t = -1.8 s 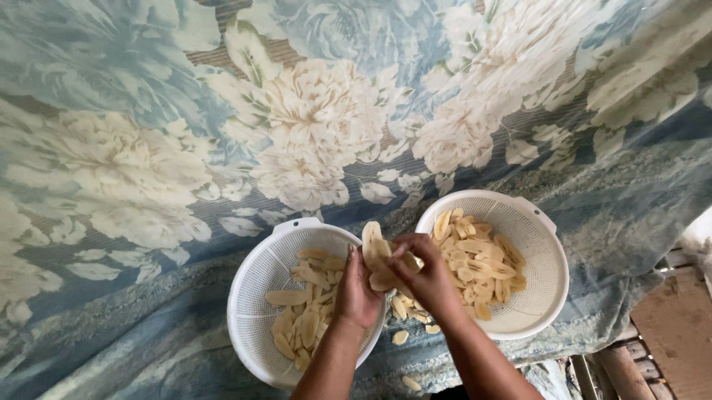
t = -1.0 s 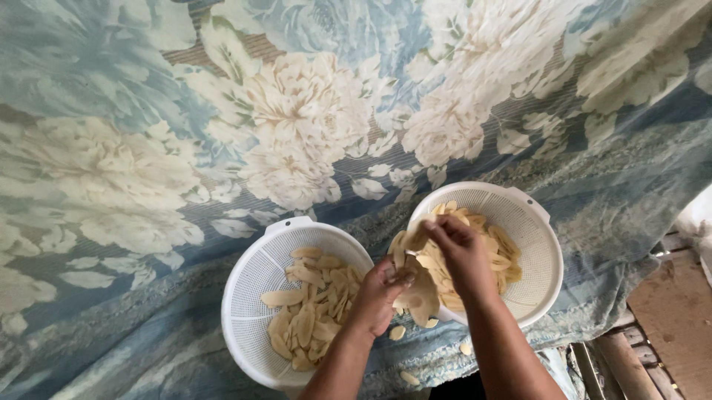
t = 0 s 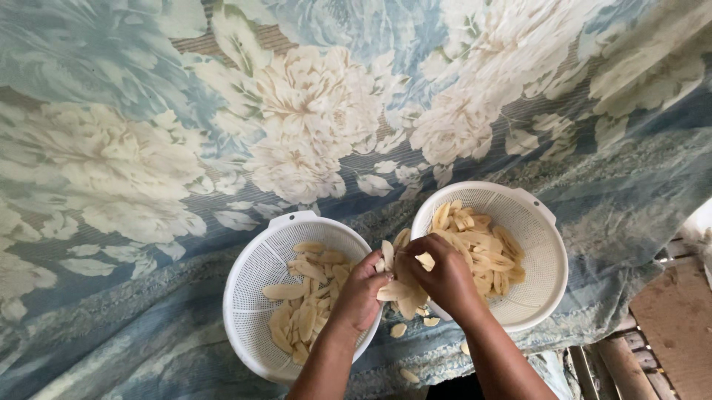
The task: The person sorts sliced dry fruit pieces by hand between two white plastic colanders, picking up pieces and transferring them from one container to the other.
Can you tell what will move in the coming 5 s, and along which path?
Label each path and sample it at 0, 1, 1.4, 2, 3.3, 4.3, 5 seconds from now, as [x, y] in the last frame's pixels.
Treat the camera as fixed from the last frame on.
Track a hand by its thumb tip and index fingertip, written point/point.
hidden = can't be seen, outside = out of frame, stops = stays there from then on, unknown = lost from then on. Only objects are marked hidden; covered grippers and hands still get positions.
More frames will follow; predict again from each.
bunch of pale fruit slices: [400, 283] [376, 265] [369, 263] [380, 270] [387, 255] [419, 236] [439, 238]
left hand: [391, 273]/[398, 248] [354, 265]/[363, 235] [367, 271]/[375, 235] [365, 273]/[373, 235] [363, 237]/[372, 221] [400, 230]/[404, 220] [441, 249]/[436, 222]
right hand: [410, 262]/[411, 252] [415, 282]/[406, 282] [367, 272]/[364, 259] [410, 275]/[408, 271] [429, 229]/[424, 216] [437, 251]/[446, 248] [452, 262]/[453, 246]

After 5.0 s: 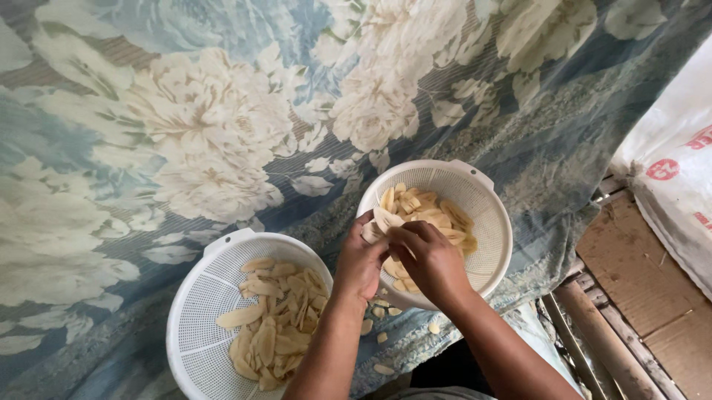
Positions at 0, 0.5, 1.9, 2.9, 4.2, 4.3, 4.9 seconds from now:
bunch of pale fruit slices: [380, 227] [364, 234] [332, 241] [357, 239] hidden hidden hidden
small bunch of pale fruit slices: hidden hidden hidden hidden [278, 276] [283, 278] [307, 280]
left hand: [387, 237]/[378, 211] [373, 245]/[360, 212] [338, 242]/[322, 211] [342, 223]/[352, 208] [277, 277]/[273, 273] [277, 278]/[274, 275] [303, 287]/[303, 267]
right hand: [395, 248]/[392, 232] [430, 215]/[426, 198] [388, 271]/[382, 258] [407, 223]/[408, 206] [379, 229]/[379, 215] [361, 242]/[357, 228] [317, 272]/[309, 265]

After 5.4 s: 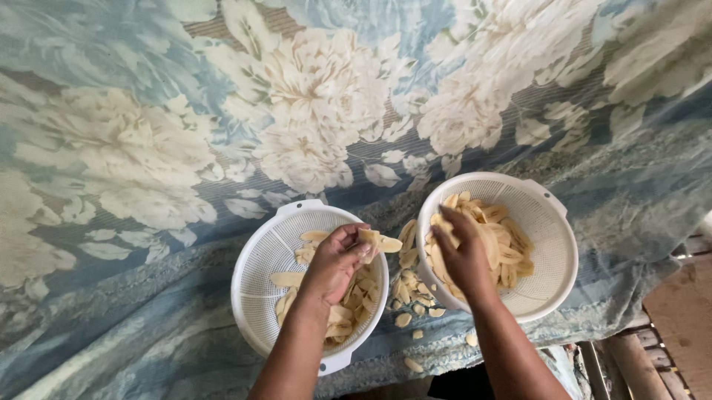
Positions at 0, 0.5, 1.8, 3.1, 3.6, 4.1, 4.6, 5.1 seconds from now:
small bunch of pale fruit slices: [378, 241] [384, 223] hidden hidden hidden hidden hidden hidden
bunch of pale fruit slices: hidden hidden [333, 283] [336, 261] [366, 265] [373, 260] [378, 257] [388, 257]
left hand: [367, 247]/[367, 230] [371, 227]/[370, 206] [337, 291]/[325, 283] [330, 251]/[335, 230] [351, 252]/[360, 235] [379, 279]/[366, 235] [368, 268]/[352, 224] [388, 261]/[372, 222]
right hand: [434, 228]/[440, 208] [469, 228]/[465, 217] [468, 221]/[469, 209] [404, 249]/[398, 238] [393, 261]/[386, 246] [379, 271]/[385, 258] [436, 241]/[437, 228] [407, 257]/[401, 246]

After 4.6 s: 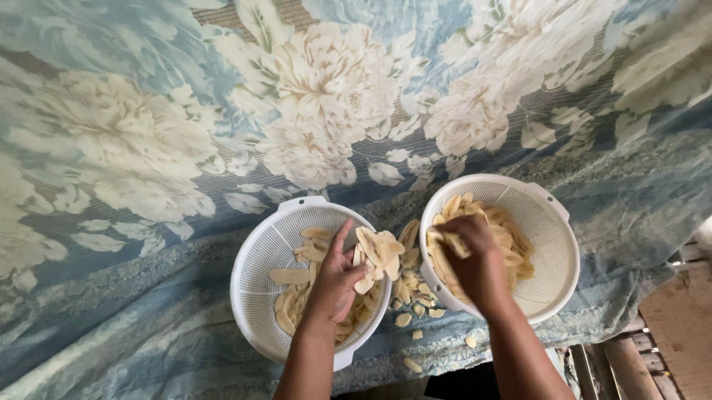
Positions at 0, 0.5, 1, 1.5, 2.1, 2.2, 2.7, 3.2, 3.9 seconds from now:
bunch of pale fruit slices: [377, 256] [387, 256] [394, 251] [396, 246] [390, 243] [387, 244] [388, 244] [390, 238] [399, 255]
left hand: [367, 267]/[351, 222] [387, 260]/[372, 221] [384, 249]/[377, 220] [389, 242]/[382, 217] [376, 245]/[369, 216] [377, 246]/[368, 215] [376, 250]/[365, 215] [391, 259]/[375, 216] [390, 261]/[378, 221]
right hand: [436, 241]/[437, 227] [407, 256]/[401, 245] [476, 213]/[470, 205] [408, 256]/[411, 244] [436, 238]/[438, 227] [408, 259]/[408, 243] [410, 278]/[409, 270] [390, 256]/[390, 237] [425, 246]/[422, 235]

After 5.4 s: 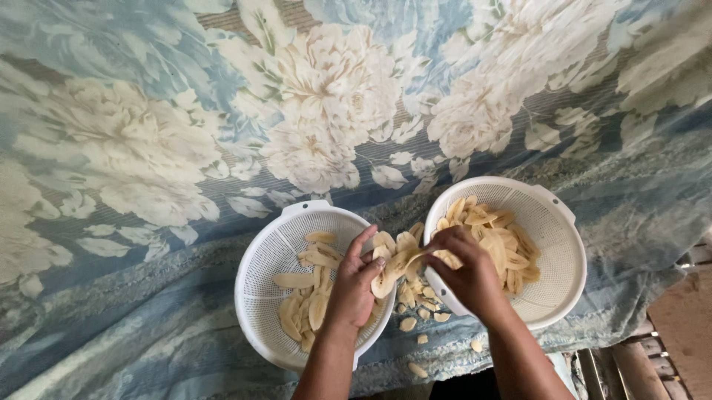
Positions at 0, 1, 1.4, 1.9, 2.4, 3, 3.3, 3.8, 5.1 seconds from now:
bunch of pale fruit slices: [395, 261] [388, 248] [391, 252] [384, 245] [400, 248] [408, 250] [417, 253] [398, 247] hidden
left hand: [383, 261]/[376, 227] [385, 258]/[375, 229] [385, 251]/[369, 227] [376, 247]/[359, 226] [404, 255]/[389, 226] [412, 258]/[391, 220] [419, 265]/[403, 221] [412, 261]/[400, 224] [338, 303]/[320, 283]
right hand: [425, 260]/[426, 249] [438, 244]/[435, 242] [454, 239]/[454, 223] [455, 243]/[454, 239] [421, 247]/[417, 238] [434, 243]/[426, 236] [435, 244]/[427, 237] [508, 219]/[500, 217] [530, 223]/[532, 209]

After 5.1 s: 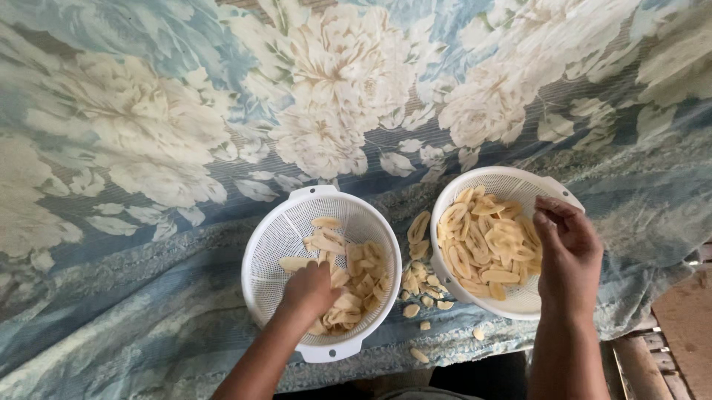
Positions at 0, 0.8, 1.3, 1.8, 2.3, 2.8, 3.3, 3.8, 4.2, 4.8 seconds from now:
bunch of pale fruit slices: [337, 287] [339, 297] [386, 244] [408, 235] [413, 236] [414, 244] [407, 242] [421, 250] stops
left hand: [343, 290]/[325, 269] [325, 302]/[326, 290] [380, 256]/[383, 231] [397, 240]/[399, 220] [415, 250]/[403, 225] [412, 252]/[406, 228] [406, 250]/[397, 225] [423, 258]/[412, 228] [426, 272]/[398, 219] [413, 251]/[398, 217]
right hand: [541, 215]/[544, 201] [498, 233]/[498, 222] [404, 275]/[407, 247] [426, 266]/[428, 256] [442, 248]/[446, 229] [502, 219]/[498, 206] [454, 241]/[455, 236] [439, 250]/[443, 232] [449, 249]/[454, 238] [467, 235]/[467, 219]

